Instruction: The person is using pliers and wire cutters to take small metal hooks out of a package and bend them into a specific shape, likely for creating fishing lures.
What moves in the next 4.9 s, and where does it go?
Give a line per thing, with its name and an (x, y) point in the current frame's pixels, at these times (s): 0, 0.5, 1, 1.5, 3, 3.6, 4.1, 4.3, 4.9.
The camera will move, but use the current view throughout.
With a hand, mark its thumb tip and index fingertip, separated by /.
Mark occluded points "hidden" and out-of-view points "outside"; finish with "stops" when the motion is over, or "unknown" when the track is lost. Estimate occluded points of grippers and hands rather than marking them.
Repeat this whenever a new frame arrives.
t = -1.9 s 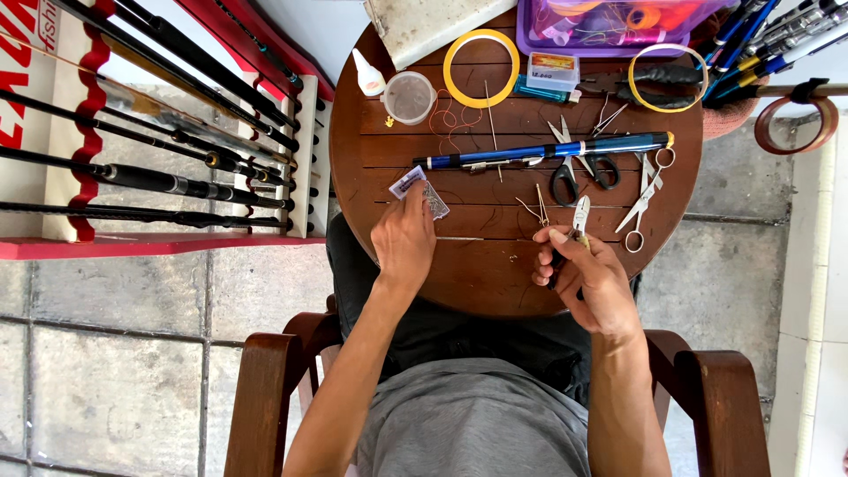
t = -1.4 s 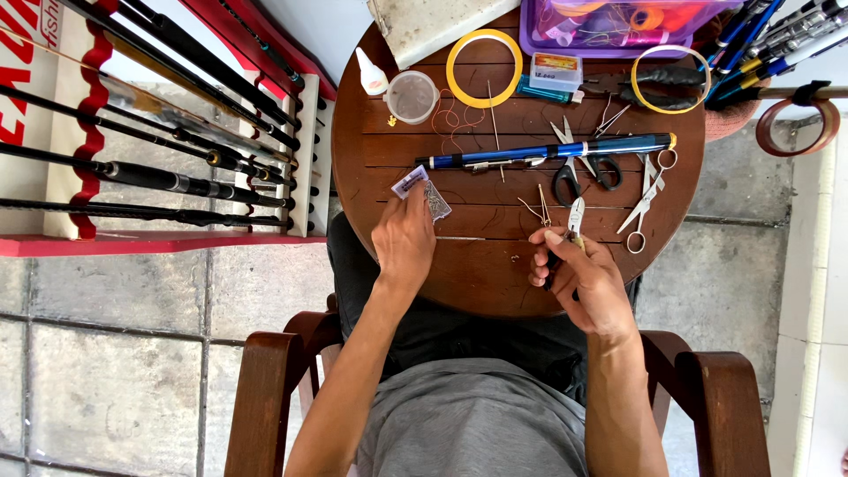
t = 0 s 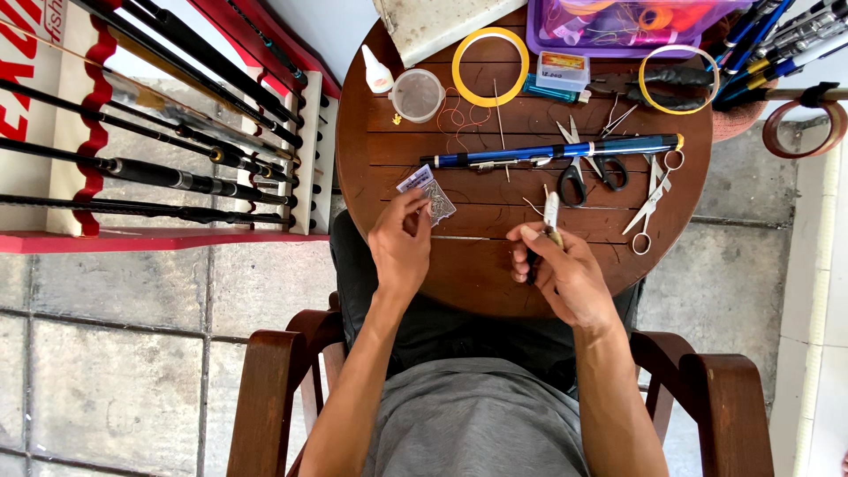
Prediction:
yellow-handled cutting pliers: (551, 225) (492, 201) (461, 204) (458, 206) (477, 196) (479, 194) (483, 192) (499, 185) (496, 208)
small metal fishing hook: (429, 203) (428, 204) (431, 202) (431, 202) (448, 226) (450, 225) (451, 222) (443, 218) (432, 217)
left hand: (426, 208)/(423, 191) (429, 209)/(417, 197) (428, 207)/(417, 198) (428, 207)/(419, 202) (442, 230)/(436, 203) (442, 232)/(437, 204) (445, 228)/(434, 204) (439, 223)/(427, 204) (429, 220)/(412, 212)
right hand: (526, 228)/(511, 234) (461, 209)/(457, 212) (439, 214)/(436, 199) (439, 216)/(437, 202) (454, 239)/(451, 187) (457, 240)/(453, 188) (451, 232)/(453, 195) (466, 207)/(464, 197) (480, 209)/(466, 219)

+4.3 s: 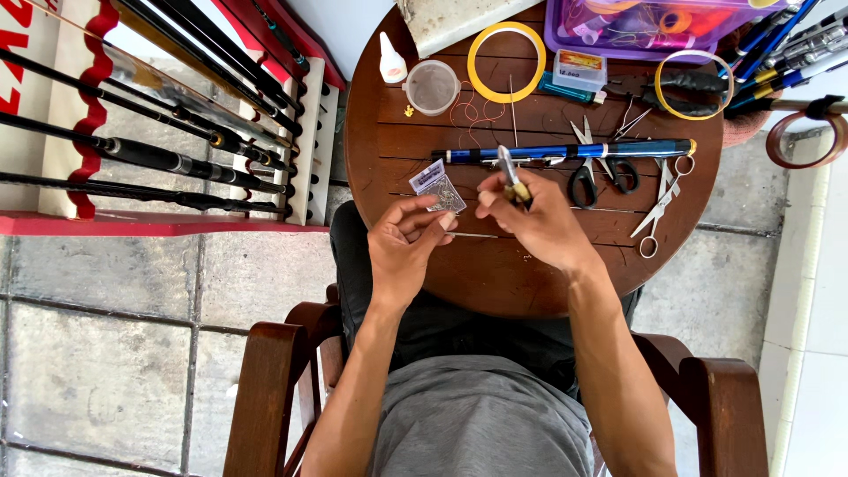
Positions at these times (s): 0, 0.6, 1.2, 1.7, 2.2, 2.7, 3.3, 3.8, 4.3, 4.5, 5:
yellow-handled cutting pliers: (514, 183) (510, 207) (467, 237) (468, 238) (471, 238) (474, 237) (476, 239) (479, 235) (449, 222) stops
small metal fishing hook: (454, 215) (443, 212) (448, 208) (451, 210) (452, 211) (454, 211) (457, 214) (459, 205) (443, 196) stops
left hand: (451, 219)/(438, 200) (441, 216)/(423, 207) (446, 214)/(425, 204) (449, 218)/(429, 201) (449, 219)/(430, 200) (452, 222)/(431, 202) (442, 218)/(431, 200) (452, 215)/(436, 194) (445, 197)/(442, 200) stops
right hand: (481, 204)/(477, 193) (494, 207)/(478, 216) (450, 237)/(441, 239) (456, 238)/(447, 240) (457, 237)/(449, 241) (466, 240)/(474, 256) (467, 238)/(476, 259) (456, 236)/(471, 261) (422, 228)/(443, 247) (416, 231)/(440, 245) (416, 236)/(441, 242)

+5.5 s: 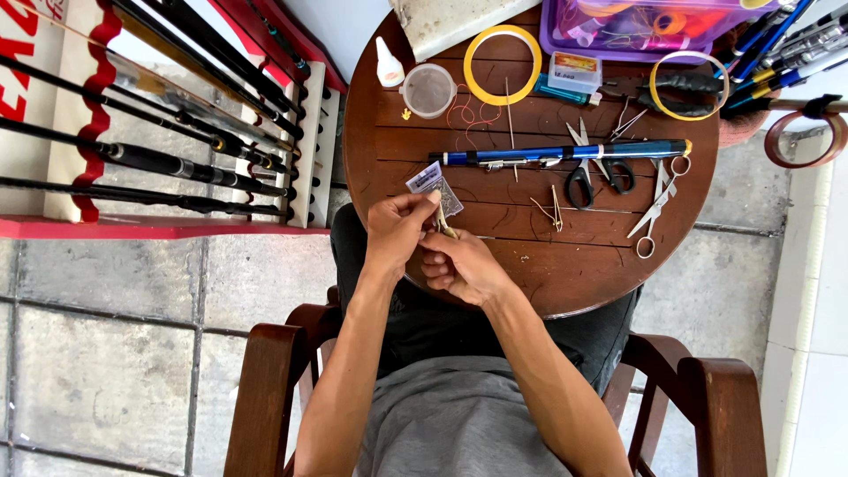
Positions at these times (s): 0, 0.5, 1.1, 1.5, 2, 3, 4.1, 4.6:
yellow-handled cutting pliers: (444, 227) (448, 226) (473, 241) (609, 248) (613, 258) (599, 264) stops
small metal fishing hook: (437, 197) (441, 197) (451, 202) (484, 228) (525, 262) stops
left hand: (439, 198)/(438, 198) (441, 195)/(439, 194) (456, 208)/(461, 210) (508, 262)/(514, 258) (515, 267)/(522, 261) (507, 270)/(522, 262) (471, 245)/(476, 235) (422, 214)/(424, 208)
right hand: (415, 237)/(435, 243) (419, 235)/(436, 243) (449, 254)/(461, 265) (574, 250)/(579, 268) (587, 257)/(588, 279) (570, 258)/(573, 278) stops

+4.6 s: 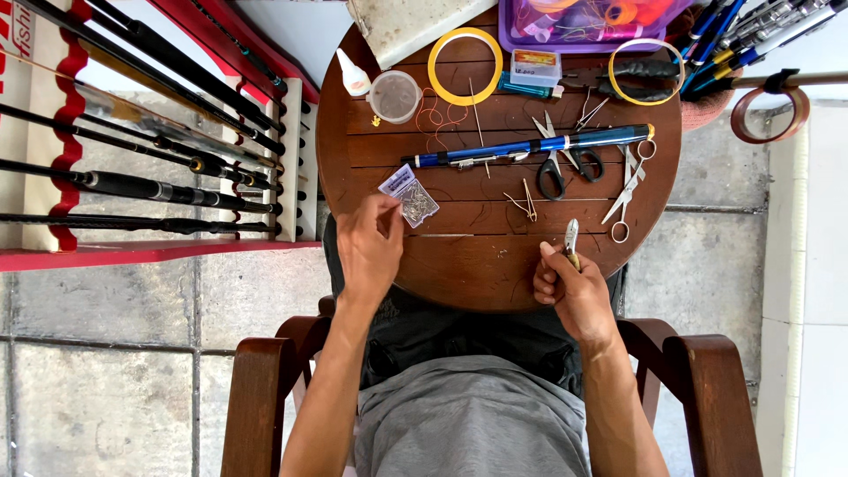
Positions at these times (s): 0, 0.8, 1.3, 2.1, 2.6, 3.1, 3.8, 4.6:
yellow-handled cutting pliers: (571, 248) (571, 250) (550, 240) (438, 222) (462, 192) (472, 191) (476, 213) (476, 229)
small metal fishing hook: hidden hidden (412, 204) (416, 207) (418, 211) (431, 220) stops
left hand: (399, 211)/(399, 205) (406, 208)/(409, 202) (410, 209)/(395, 205) (413, 212)/(403, 209) (417, 215)/(399, 208) (428, 225)/(412, 210) stops
right hand: (544, 243)/(547, 265) (544, 246)/(546, 267) (518, 238)/(519, 252) (430, 217)/(420, 206) (424, 219)/(427, 192) (437, 223)/(442, 196) (441, 226)/(437, 220) (449, 248)/(441, 231)

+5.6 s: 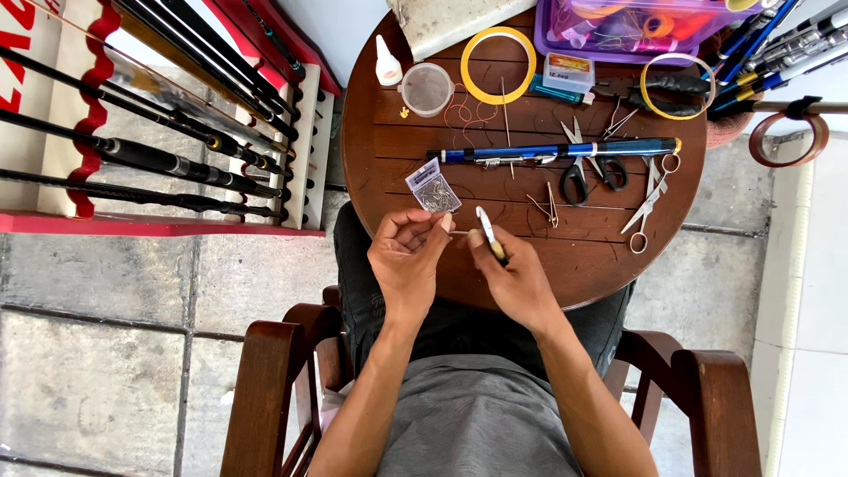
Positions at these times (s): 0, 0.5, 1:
yellow-handled cutting pliers: (492, 238) (481, 247) (477, 249)
right hand: (471, 234)/(463, 252) (462, 242)/(447, 244) (460, 243)/(447, 242)

